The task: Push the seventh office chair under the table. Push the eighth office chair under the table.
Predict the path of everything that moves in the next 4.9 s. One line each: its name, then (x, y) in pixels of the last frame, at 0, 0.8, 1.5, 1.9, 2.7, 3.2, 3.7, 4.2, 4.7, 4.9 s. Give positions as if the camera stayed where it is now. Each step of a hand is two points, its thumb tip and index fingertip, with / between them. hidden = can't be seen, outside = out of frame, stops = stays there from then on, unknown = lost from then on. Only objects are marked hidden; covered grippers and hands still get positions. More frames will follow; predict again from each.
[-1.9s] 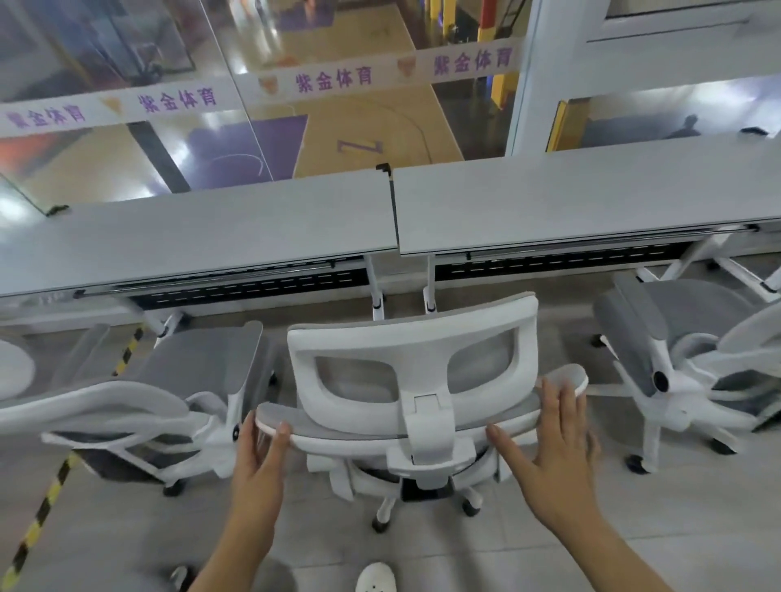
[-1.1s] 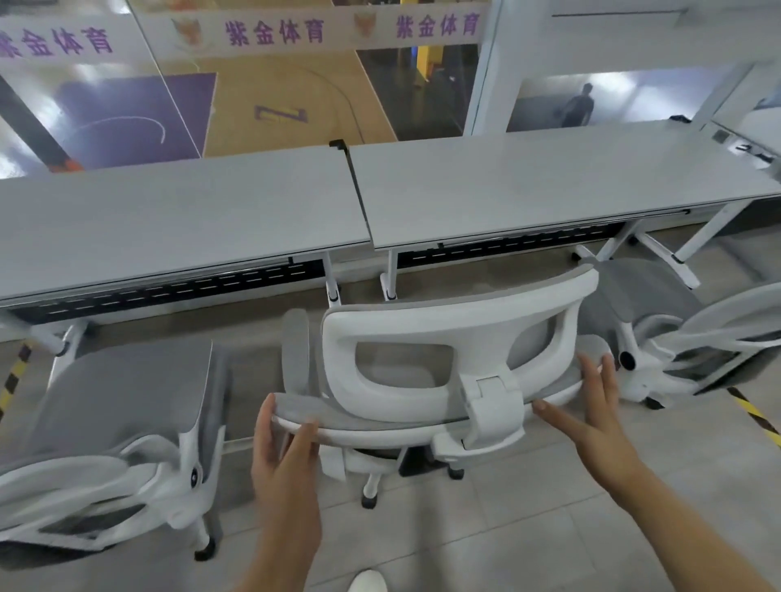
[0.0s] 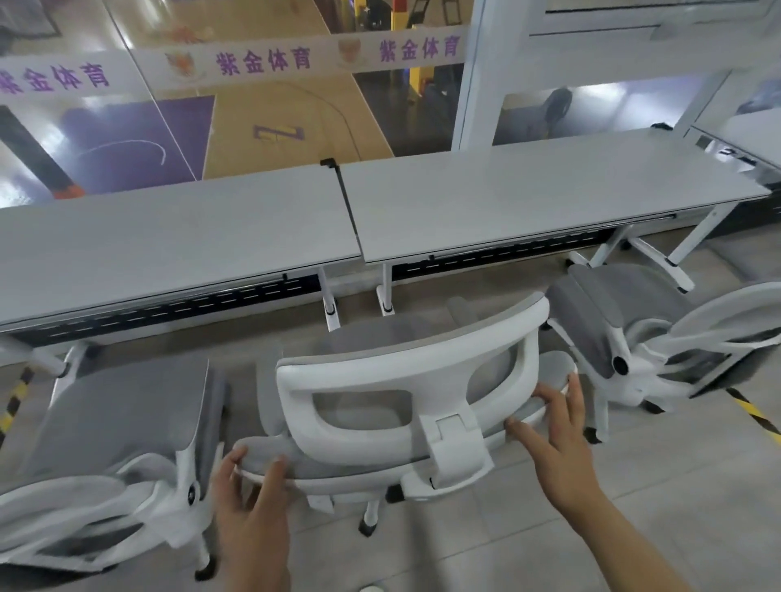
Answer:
white office chair with grey mesh: (409, 427) (295, 447) stops
white office chair with grey mesh: (104, 482) (104, 482) outside outside outside outside outside outside outside outside
left hand: (281, 458)/(253, 441) outside outside outside outside outside outside outside outside outside
right hand: (510, 426)/(522, 392) outside outside outside outside outside outside outside outside outside

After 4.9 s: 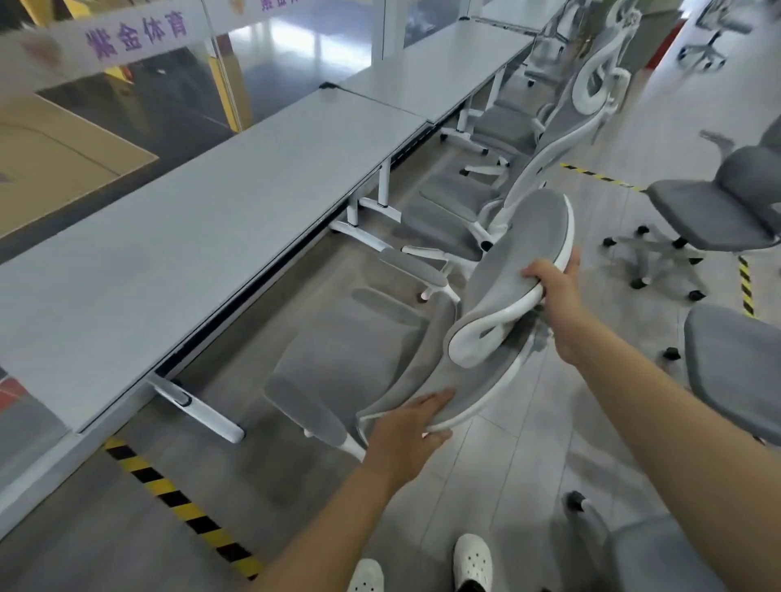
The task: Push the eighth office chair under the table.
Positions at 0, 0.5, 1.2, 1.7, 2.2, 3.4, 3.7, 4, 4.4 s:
white office chair with grey mesh: (531, 165) (531, 165) (531, 165) (531, 165) (531, 165) (558, 139) (562, 145) (568, 147) (570, 142)
white office chair with grey mesh: (427, 360) (427, 417) (492, 440) (299, 466) stops
left hand: (451, 430)/(450, 387) (421, 510)/(428, 451) (431, 473)/(413, 422) (748, 297)/(740, 237) (654, 209)/(622, 185) (604, 118)/(587, 126) (612, 121)/(589, 132) (617, 126)/(589, 144) (617, 121)/(587, 139)
right hand: (523, 269)/(543, 245) (515, 325)/(571, 275) (571, 329)/(593, 279) (745, 299)/(747, 266) (738, 213)/(741, 201) (613, 96)/(591, 89) (616, 104)/(593, 96) (617, 113)/(599, 106) (621, 105)/(599, 106)

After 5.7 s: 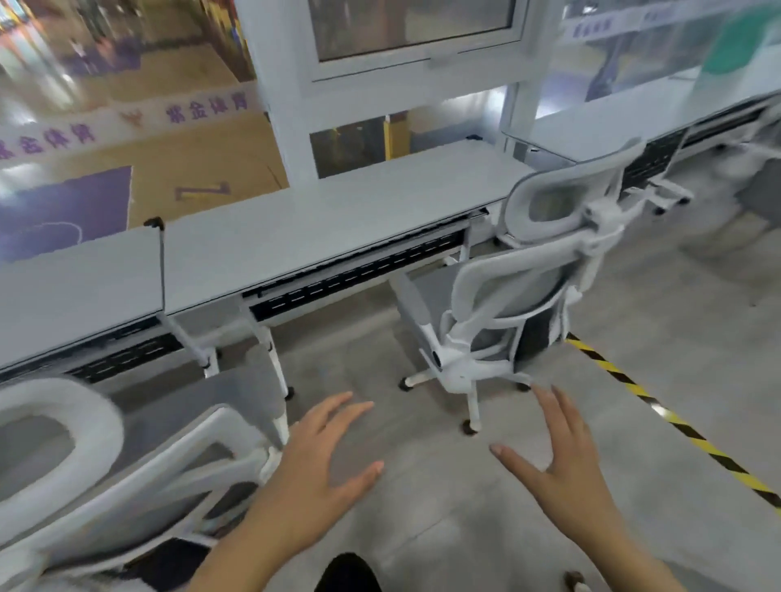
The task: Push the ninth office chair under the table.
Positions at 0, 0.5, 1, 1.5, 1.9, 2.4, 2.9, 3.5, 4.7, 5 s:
white office chair with grey mesh: (519, 293) (533, 269) (538, 265) (544, 270) (532, 288) (513, 291) (516, 286) (519, 288) (541, 337) (541, 337)
left hand: (384, 470)/(376, 404) (526, 265)/(507, 238) (559, 239)/(528, 241) (572, 251)/(546, 254) (553, 272)/(521, 273) (516, 283)/(485, 282) (523, 277)/(493, 280) (529, 276)/(499, 271) outside outside
right hand: (497, 447)/(531, 383) (645, 251)/(672, 216) (618, 214)/(615, 190) (637, 215)/(624, 215) (623, 231)/(610, 234) (598, 243)/(589, 240) (596, 241)/(593, 233) (611, 237)/(589, 234) outside outside

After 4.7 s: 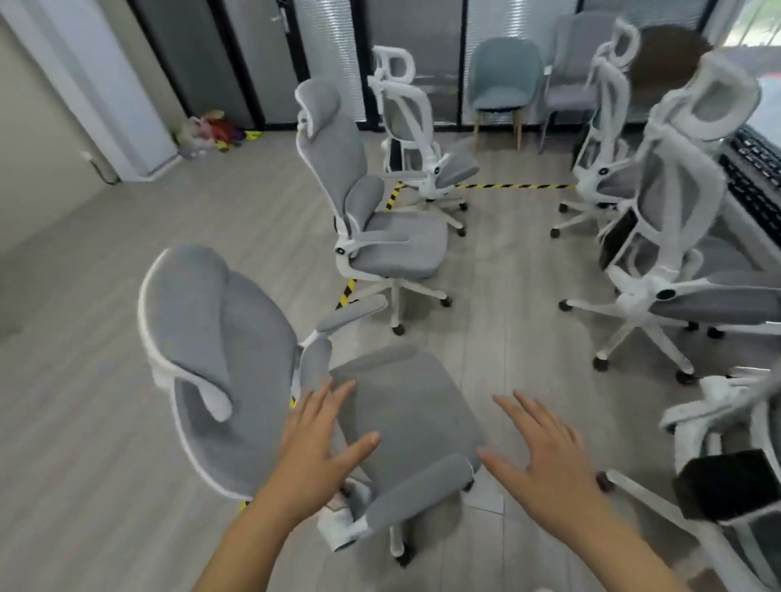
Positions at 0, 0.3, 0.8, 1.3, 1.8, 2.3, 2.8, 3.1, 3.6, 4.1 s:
white office chair with grey mesh: (305, 403) (305, 403) (289, 400) (288, 375) (271, 329) (287, 314) (303, 315) (311, 324) (350, 343) (372, 362)
left hand: (373, 432)/(353, 376) (160, 507)/(158, 451) (152, 351)/(147, 303) (208, 281)/(220, 272) (218, 238)/(250, 234) (243, 226)/(267, 215) (264, 229)/(276, 212) (273, 223)/(305, 225) (326, 240)/(348, 245) (338, 250)/(352, 246)
right hand: (475, 444)/(493, 389) (230, 498)/(284, 414) (122, 317)/(167, 262) (164, 267)/(199, 218) (186, 208)/(214, 189) (197, 225)/(215, 227) (197, 269)/(207, 274) (219, 276)/(233, 290) (260, 306)/(277, 329) (282, 328)/(296, 349)

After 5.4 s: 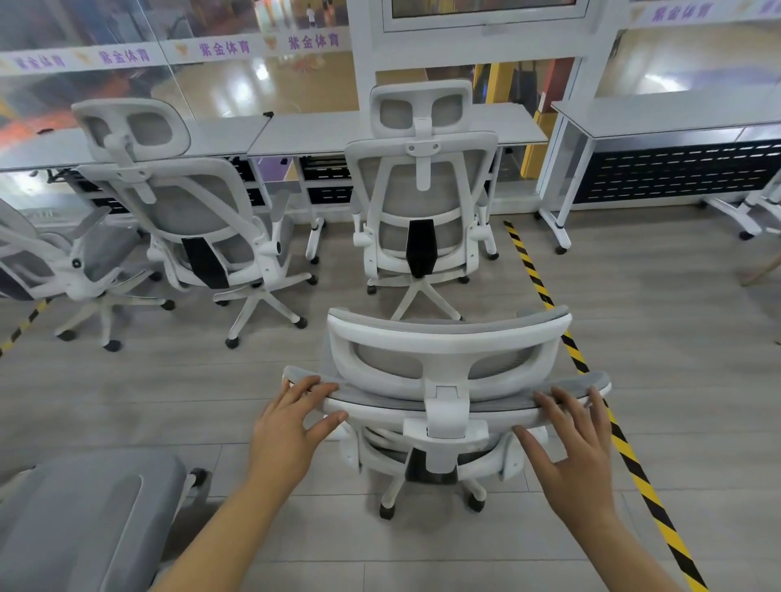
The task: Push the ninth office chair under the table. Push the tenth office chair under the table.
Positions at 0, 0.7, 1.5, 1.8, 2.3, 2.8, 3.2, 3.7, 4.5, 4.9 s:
white office chair with grey mesh: (439, 403) (215, 403) stops
white office chair with grey mesh: (85, 525) (85, 525) (85, 525) outside (65, 506) (110, 430) (134, 417) (152, 415) (165, 408) (173, 424)
left hand: (341, 411)/(338, 386) outside outside outside outside outside outside outside outside outside
right hand: (521, 427)/(536, 396) outside outside outside outside outside outside outside outside outside

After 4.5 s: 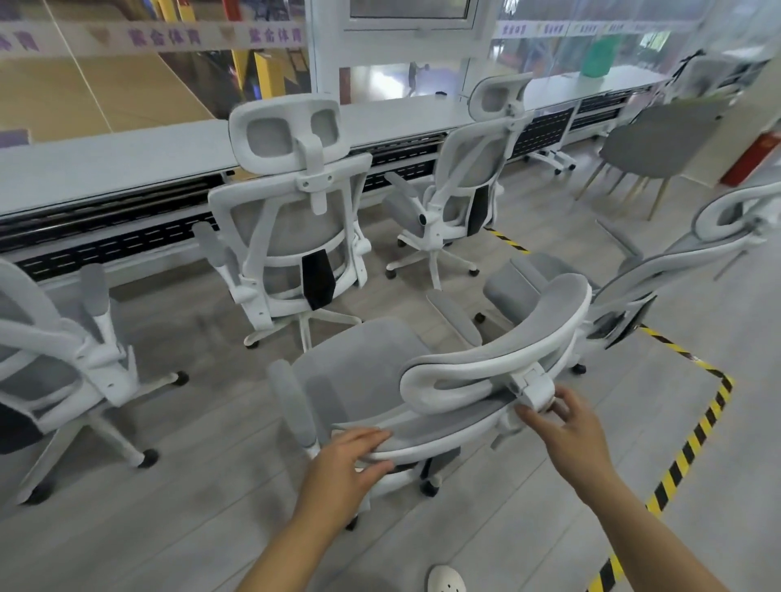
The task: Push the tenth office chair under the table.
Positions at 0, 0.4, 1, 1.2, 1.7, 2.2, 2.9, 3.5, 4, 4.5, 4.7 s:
white office chair with grey mesh: (439, 403) (467, 404) (463, 399) (410, 377) stops
left hand: (392, 466)/(393, 433) (420, 463)/(422, 432) (442, 476)/(434, 433) (461, 559)/(415, 502) unknown
right hand: (518, 403)/(533, 387) (552, 412)/(562, 389) (572, 408)/(579, 390) (574, 484)/(590, 441) outside unknown

